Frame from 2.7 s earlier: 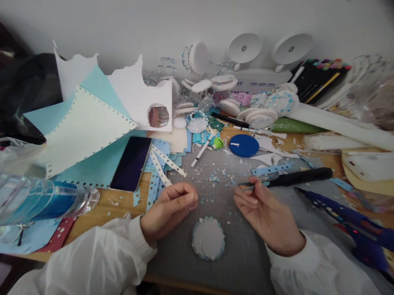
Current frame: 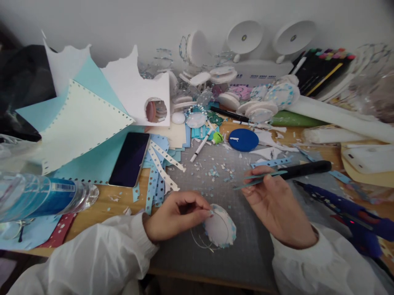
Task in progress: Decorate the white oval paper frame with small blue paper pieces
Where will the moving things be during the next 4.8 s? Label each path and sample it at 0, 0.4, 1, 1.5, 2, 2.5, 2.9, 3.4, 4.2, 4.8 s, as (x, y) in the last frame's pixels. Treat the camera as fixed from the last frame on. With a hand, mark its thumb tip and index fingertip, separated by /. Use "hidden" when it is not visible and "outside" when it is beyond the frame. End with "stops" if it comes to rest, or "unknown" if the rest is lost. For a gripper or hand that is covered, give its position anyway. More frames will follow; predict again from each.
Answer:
white oval paper frame with wire spiral and blue trim: (219, 227) (219, 223) (218, 223) (219, 225) (216, 232) (208, 231) (208, 231) (208, 231) (208, 231) (220, 230)
teal tweezers: (262, 179) (256, 191) (263, 214) (261, 216) (288, 179) (284, 185) (270, 186) (260, 182) (250, 185) (255, 184)
left hand: (212, 213)/(209, 215) (212, 211)/(208, 212) (214, 211)/(208, 214) (214, 213)/(210, 217) (213, 213)/(212, 222) (207, 236)/(210, 197) (214, 249)/(201, 205) (219, 260)/(206, 212) (215, 261)/(206, 211) (210, 242)/(217, 222)
right hand: (264, 175)/(257, 173) (247, 193)/(249, 190) (240, 218)/(243, 213) (239, 220)/(242, 219) (286, 177)/(292, 177) (277, 186)/(275, 185) (259, 187)/(259, 184) (248, 185)/(251, 181) (245, 185)/(248, 183) (245, 186)/(249, 184)

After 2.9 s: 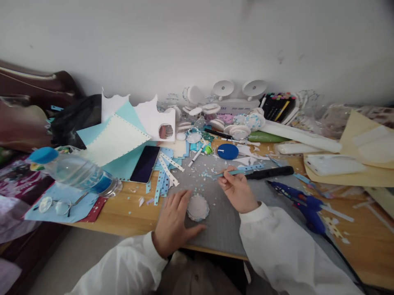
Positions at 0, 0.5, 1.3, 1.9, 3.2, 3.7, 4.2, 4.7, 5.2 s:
white oval paper frame with wire spiral and blue trim: (198, 208) (198, 208) (198, 208) (207, 210) (199, 199) (198, 194) (200, 199) stops
teal tweezers: (233, 173) (230, 173) (224, 175) (227, 174) (218, 182) (219, 178) (217, 181) stops
left hand: (203, 225)/(194, 192) (207, 233)/(197, 195) (203, 232)/(196, 193) (201, 220)/(205, 204) (195, 186)/(196, 186) (191, 178)/(192, 183) (195, 186)/(196, 194) (197, 187)/(197, 194) (197, 188)/(197, 196)
right hand: (225, 173)/(229, 174) (222, 174)/(226, 174) (220, 174)/(224, 176) (219, 175)/(224, 176) (210, 183)/(213, 184) (213, 179)/(217, 180) (211, 182)/(214, 182) stops

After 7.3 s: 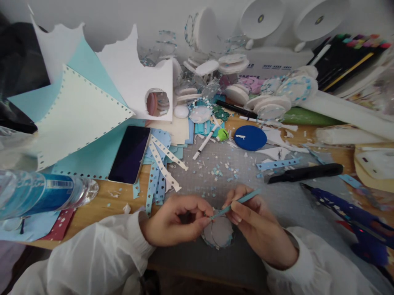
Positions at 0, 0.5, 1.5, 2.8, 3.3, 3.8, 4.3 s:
teal tweezers: (236, 203) (234, 204) (246, 203) (244, 199) (245, 201) (244, 201) (276, 203)
left hand: (212, 221)/(211, 222) (212, 223)/(213, 224) (210, 215)/(212, 217) (213, 213)/(213, 214) (212, 213)/(211, 216) (213, 212)/(211, 216) (208, 209)/(214, 211)
right hand: (234, 202)/(239, 209) (233, 202)/(237, 208) (237, 204)/(242, 205) (239, 199)/(242, 204) (239, 201)/(241, 205) (236, 202)/(239, 205) (251, 195)/(262, 198)

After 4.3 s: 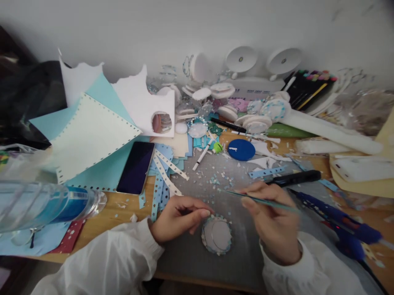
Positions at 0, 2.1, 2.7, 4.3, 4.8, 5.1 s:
teal tweezers: (262, 202) (192, 232) (194, 227) (195, 227) (195, 233) (196, 232)
blue hot glue gun: (340, 218) (372, 205) (261, 198) (316, 196) (331, 213) (340, 222)
left hand: (209, 212)/(214, 215) (205, 210)/(197, 218) (204, 212)/(190, 216) (205, 212)/(191, 218) (205, 210)/(197, 220) (202, 205)/(194, 217)
right hand: (243, 198)/(250, 199) (313, 198)/(333, 218) (246, 200)/(248, 201) (277, 192)/(292, 198) unknown

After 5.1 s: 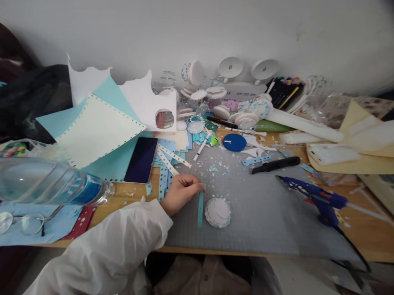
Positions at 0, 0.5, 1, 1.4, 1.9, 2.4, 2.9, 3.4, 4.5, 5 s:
white oval paper frame with wire spiral and blue trim: (218, 211) (218, 215) (218, 209) (216, 219) (216, 202) stops
teal tweezers: (201, 206) (199, 208) (241, 163) (238, 167) (237, 171) (235, 174) stops
left hand: (205, 184)/(199, 195) (199, 178)/(186, 191) (208, 195)/(199, 206) (209, 199)/(204, 208) (210, 195)/(202, 205) (210, 195)/(201, 205) stops

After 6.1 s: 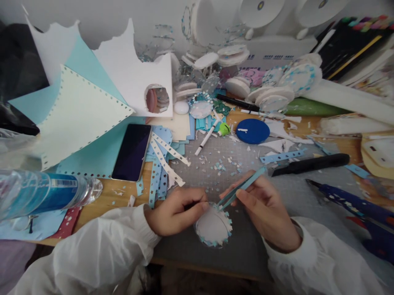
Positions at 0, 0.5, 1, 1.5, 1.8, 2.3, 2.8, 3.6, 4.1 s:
teal tweezers: (243, 188) (237, 188) (243, 193) (249, 201) (261, 220) (268, 182) (244, 203) (244, 210) (247, 211)
left hand: (209, 203)/(195, 215) (211, 213)/(193, 218) (210, 208)/(188, 217) (211, 208)/(191, 219) (211, 204)/(191, 217) (204, 193)/(188, 211) (209, 203)/(194, 217) (212, 205)/(189, 218) (215, 205)/(191, 219)
right hand: (236, 189)/(236, 188) (233, 190)/(234, 189) (234, 199)/(236, 194) (240, 209)/(243, 201) (244, 223)/(246, 216) (265, 181)/(265, 184) (224, 209)/(233, 220) (221, 215)/(228, 225) (222, 214)/(228, 223)

